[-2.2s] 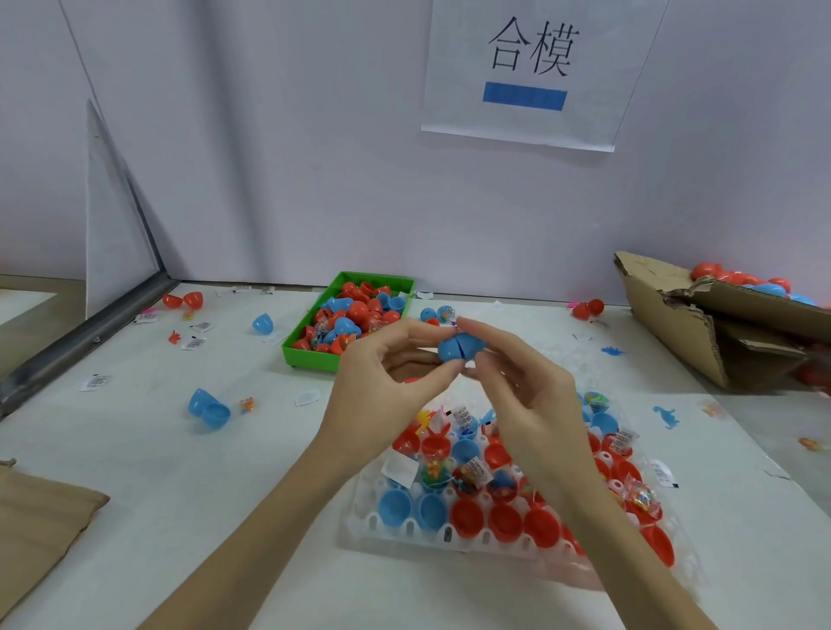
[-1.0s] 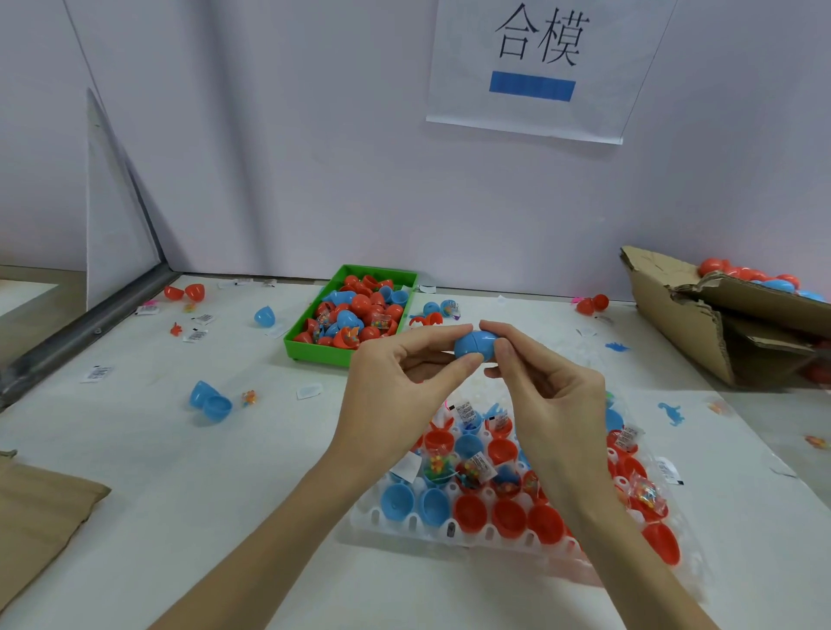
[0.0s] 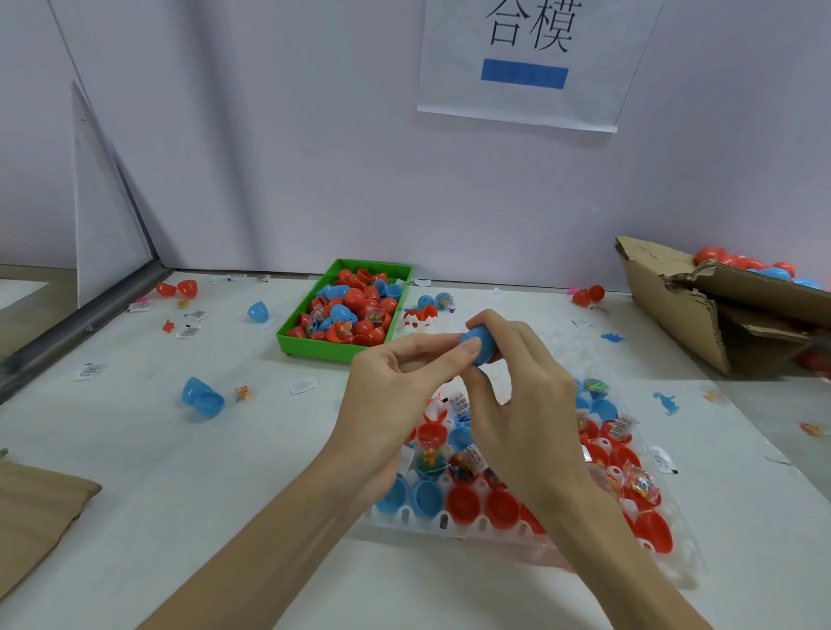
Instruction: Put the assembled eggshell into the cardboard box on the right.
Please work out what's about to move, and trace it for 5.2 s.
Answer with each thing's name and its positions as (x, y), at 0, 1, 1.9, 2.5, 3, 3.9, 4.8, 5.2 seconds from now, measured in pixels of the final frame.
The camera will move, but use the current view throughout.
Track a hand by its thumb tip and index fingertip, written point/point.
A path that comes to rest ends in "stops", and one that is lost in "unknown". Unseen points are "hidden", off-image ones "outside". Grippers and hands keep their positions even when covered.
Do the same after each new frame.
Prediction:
blue plastic eggshell: (478, 344) (465, 343) (485, 335) (718, 259) hidden hidden hidden hidden
red plastic eggshell: hidden hidden hidden (546, 389) (545, 392) (505, 349) (475, 364) (467, 356)
left hand: (472, 336)/(466, 329) (474, 345)/(454, 336) (460, 333)/(462, 333) (393, 301)/(418, 328) (384, 320)/(400, 332) (487, 385)/(463, 340) (473, 390)/(475, 344) (477, 381)/(468, 336)
right hand: (464, 364)/(475, 322) (455, 370)/(464, 308) (463, 345)/(474, 296) (577, 293)/(561, 292) (555, 361)/(538, 362) (511, 330)/(518, 331) (471, 359)/(493, 351) (482, 356)/(487, 341)

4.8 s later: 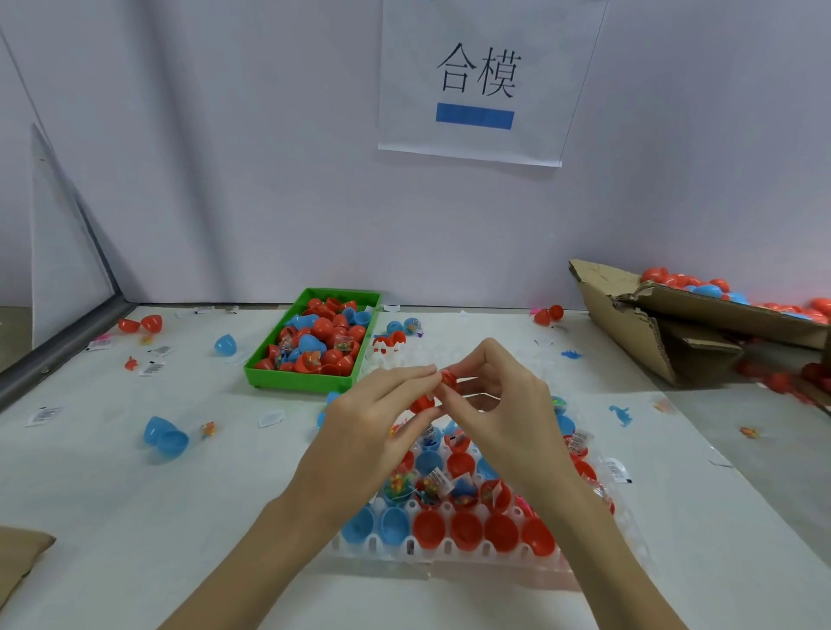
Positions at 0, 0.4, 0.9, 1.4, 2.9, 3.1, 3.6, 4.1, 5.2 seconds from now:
red plastic eggshell: (434, 391) (425, 383) (432, 377) (439, 372) (431, 374) (434, 373) (429, 369) (428, 364) (432, 384)
left hand: (435, 415)/(435, 371) (438, 407)/(428, 363) (429, 383)/(429, 351) (430, 379)/(432, 352) (423, 382)/(424, 364) (420, 385)/(430, 372) (433, 381)/(425, 340) (428, 373)/(420, 335) (449, 396)/(429, 375)
right hand: (431, 385)/(451, 377) (441, 382)/(446, 367) (439, 382)/(442, 357) (433, 381)/(443, 350) (427, 385)/(437, 354) (431, 380)/(438, 352) (435, 376)/(435, 343) (444, 371)/(434, 334) (429, 410)/(430, 359)

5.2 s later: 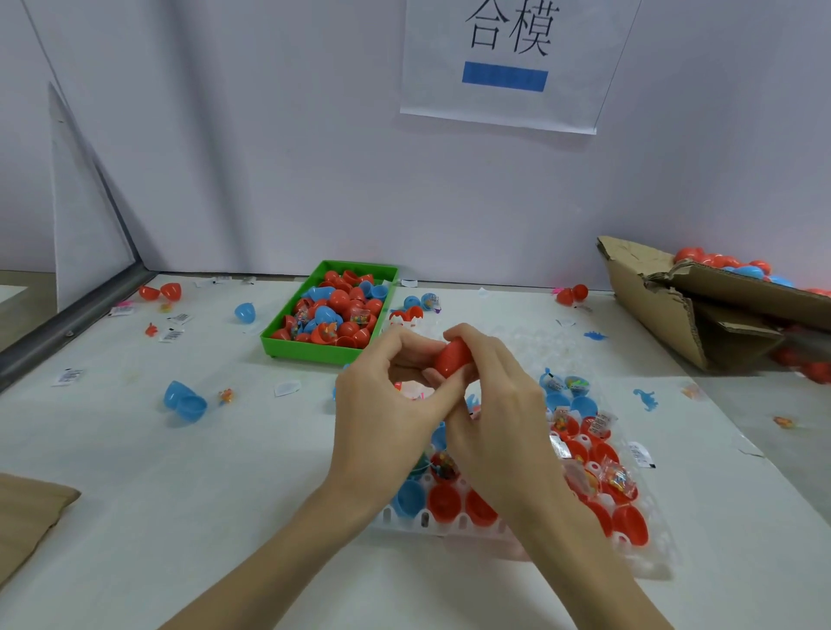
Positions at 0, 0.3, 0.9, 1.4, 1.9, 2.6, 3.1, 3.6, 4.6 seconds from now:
red plastic eggshell: (453, 357) (465, 350) (460, 348) (455, 356) (457, 353) (446, 356) (452, 356) (629, 227) hidden
left hand: (470, 371)/(450, 348) (474, 364)/(457, 349) (442, 335)/(467, 338) (450, 342)/(474, 356) (446, 342)/(484, 356) (439, 333)/(476, 364) (441, 331)/(481, 375) (394, 307)/(447, 374) (405, 312)/(444, 375)
right hand: (448, 384)/(450, 332) (460, 374)/(460, 332) (434, 363)/(454, 317) (438, 374)/(449, 321) (445, 357)/(452, 329) (429, 376)/(442, 322) (442, 369)/(443, 330) (626, 229)/(609, 217) (547, 371)/(546, 368)

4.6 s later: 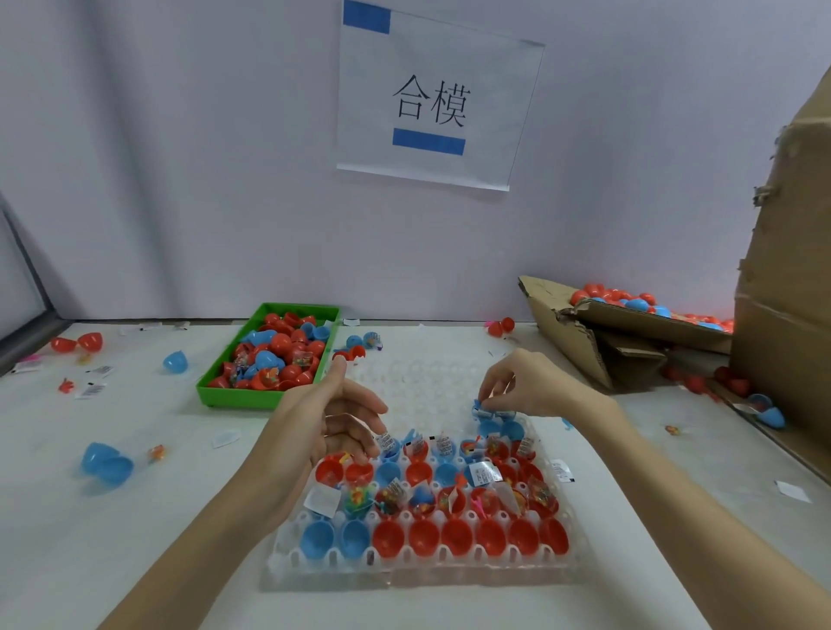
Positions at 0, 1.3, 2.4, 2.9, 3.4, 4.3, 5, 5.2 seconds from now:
blue plastic eggshell: (487, 417) (396, 408) (386, 395) (381, 389) (383, 383) (390, 400) stops
left hand: (345, 358)/(384, 414) (411, 427)/(396, 398) (399, 413)/(380, 375) (393, 406)/(378, 363) (388, 398)/(384, 351) (385, 428)/(392, 379) (399, 427)/(394, 382) (396, 422)/(393, 379)
right hand: (480, 401)/(479, 398) (416, 394)/(415, 402) (404, 397)/(399, 379) (402, 392)/(398, 369) (411, 386)/(400, 359) (384, 409)/(377, 390) (379, 408)/(371, 390) (376, 404)/(371, 382)

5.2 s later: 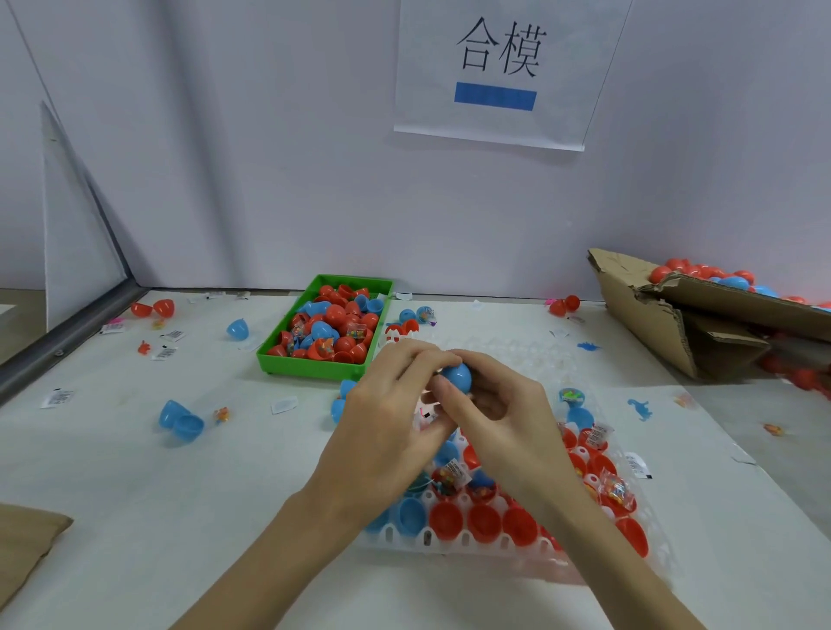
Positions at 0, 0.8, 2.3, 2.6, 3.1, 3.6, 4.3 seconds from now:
blue plastic eggshell: (456, 378) (503, 317) hidden hidden hidden hidden hidden
blue eggshell with green toy: (576, 408) hidden (580, 412) (581, 386) (457, 382) (446, 371) (443, 365)
left hand: (457, 401)/(455, 355) (404, 335)/(420, 336) (382, 326)/(410, 363) (391, 333)/(413, 368) (460, 397)/(438, 367) (448, 384)/(440, 350) (450, 380)/(442, 328)
right hand: (437, 380)/(431, 356) (509, 321)/(486, 324) (568, 390)/(569, 389) (582, 363)/(583, 362) (480, 374)/(478, 380) (460, 365)/(478, 368) (454, 370)/(458, 352)

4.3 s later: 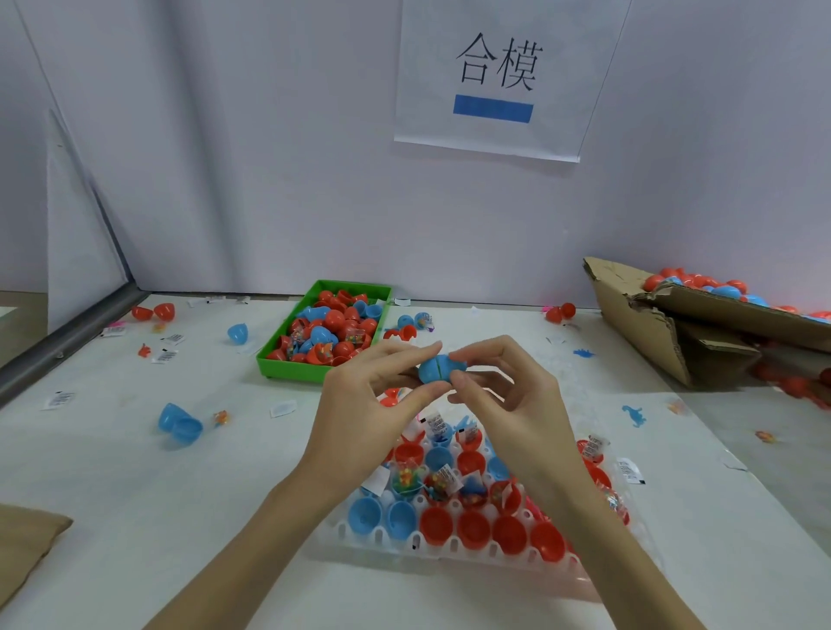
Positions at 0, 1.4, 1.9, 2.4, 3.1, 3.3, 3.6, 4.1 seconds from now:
blue eggshell with green toy: (440, 370) (453, 387) (456, 389) (457, 387) (446, 391) (449, 385) (447, 374) (647, 240)
left hand: (447, 384)/(440, 334) (438, 407)/(446, 374) (444, 412)/(451, 380) (450, 404)/(462, 358) (458, 405)/(452, 369) (458, 400)/(454, 363) (451, 382)/(458, 348) (379, 337)/(398, 346)
right hand: (451, 375)/(455, 357) (437, 395)/(431, 379) (439, 397)/(432, 380) (438, 374)/(431, 379) (459, 353)/(407, 384) (464, 348)/(409, 381) (457, 349)/(412, 377) (627, 246)/(590, 255)

